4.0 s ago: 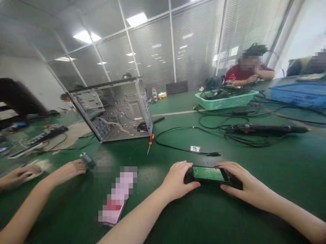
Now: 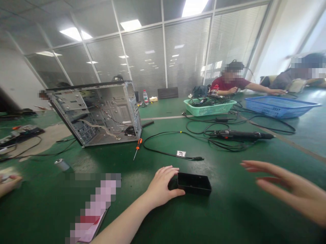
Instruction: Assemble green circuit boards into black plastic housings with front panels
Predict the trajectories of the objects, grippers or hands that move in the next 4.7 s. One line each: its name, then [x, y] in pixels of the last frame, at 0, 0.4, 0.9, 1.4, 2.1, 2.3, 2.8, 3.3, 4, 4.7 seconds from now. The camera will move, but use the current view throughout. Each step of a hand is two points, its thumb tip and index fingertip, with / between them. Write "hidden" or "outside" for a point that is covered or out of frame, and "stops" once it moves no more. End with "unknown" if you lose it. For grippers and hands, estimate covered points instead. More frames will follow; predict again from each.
black plastic housing: [191, 184] [188, 176] [190, 177] [189, 177] [191, 174] [190, 173] [188, 176] [190, 177] [188, 175] [216, 187]
left hand: [185, 195]/[182, 175] [180, 186]/[178, 169] [180, 186]/[178, 169] [179, 180]/[175, 168] [178, 179]/[175, 161] [177, 177]/[175, 163] [177, 174]/[173, 166] [179, 177]/[174, 166] [181, 178]/[172, 188] [174, 171]/[170, 193]

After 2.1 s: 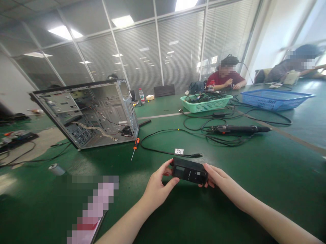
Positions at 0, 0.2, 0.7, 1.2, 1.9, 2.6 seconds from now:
black plastic housing: [189, 171] [188, 171] [186, 174] [188, 175] [186, 173] [214, 183]
left hand: [176, 178]/[173, 159] [175, 176]/[172, 162] [174, 173]/[171, 164] [177, 176]/[171, 164] [179, 177]/[170, 187] [171, 170]/[169, 192]
right hand: [202, 164]/[198, 176] [204, 164]/[194, 167] [199, 174]/[199, 188] [201, 170]/[208, 194] [201, 168]/[195, 161] [220, 192]/[221, 181]

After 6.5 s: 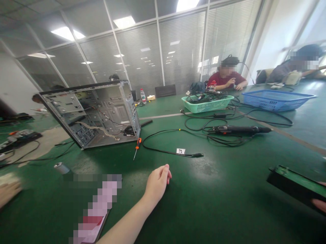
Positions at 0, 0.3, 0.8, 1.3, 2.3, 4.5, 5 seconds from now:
black plastic housing: hidden [223, 176] [184, 177] [185, 177] [184, 179] [181, 176] [181, 176]
green circuit board: hidden [223, 170] [183, 175] [184, 175] [185, 178] hidden hidden
left hand: [168, 164]/[170, 179] [166, 164]/[170, 173] [170, 166]/[174, 170] [182, 188]/[178, 173] [179, 186]/[176, 169] [181, 188]/[175, 176] [181, 189]/[175, 176]

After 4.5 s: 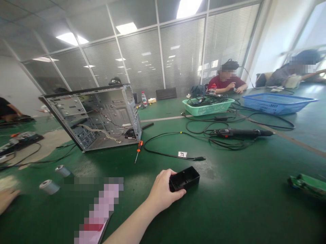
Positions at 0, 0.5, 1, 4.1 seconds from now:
left hand: [184, 192]/[178, 180] [184, 193]/[178, 180] [184, 192]/[179, 179] [171, 170]/[179, 178]

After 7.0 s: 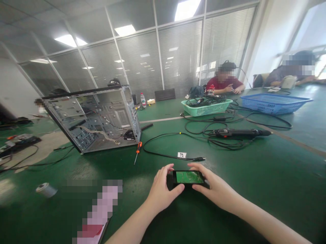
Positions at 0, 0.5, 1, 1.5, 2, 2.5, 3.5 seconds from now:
black plastic housing: [188, 179] [190, 180] [190, 179] [190, 182] [189, 182] [188, 183] [182, 183]
green circuit board: [189, 177] [190, 177] [189, 176] [190, 181] [189, 180] [189, 181] [183, 180]
left hand: [180, 185]/[174, 166] [183, 189]/[181, 184] [183, 192]/[186, 188] [182, 191]/[178, 168] [184, 195]/[182, 177] stops
right hand: [196, 185]/[189, 166] [201, 177]/[202, 168] [196, 189]/[191, 171] [203, 192]/[189, 173] [203, 186]/[206, 182] [201, 179]/[205, 181] [182, 184]/[179, 177]

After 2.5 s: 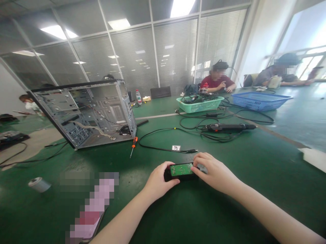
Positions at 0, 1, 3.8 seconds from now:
left hand: [178, 182]/[176, 166] [178, 181]/[176, 167] [175, 170]/[175, 165]
right hand: [193, 167]/[197, 169] [176, 172]/[173, 166] [219, 189]/[209, 168]

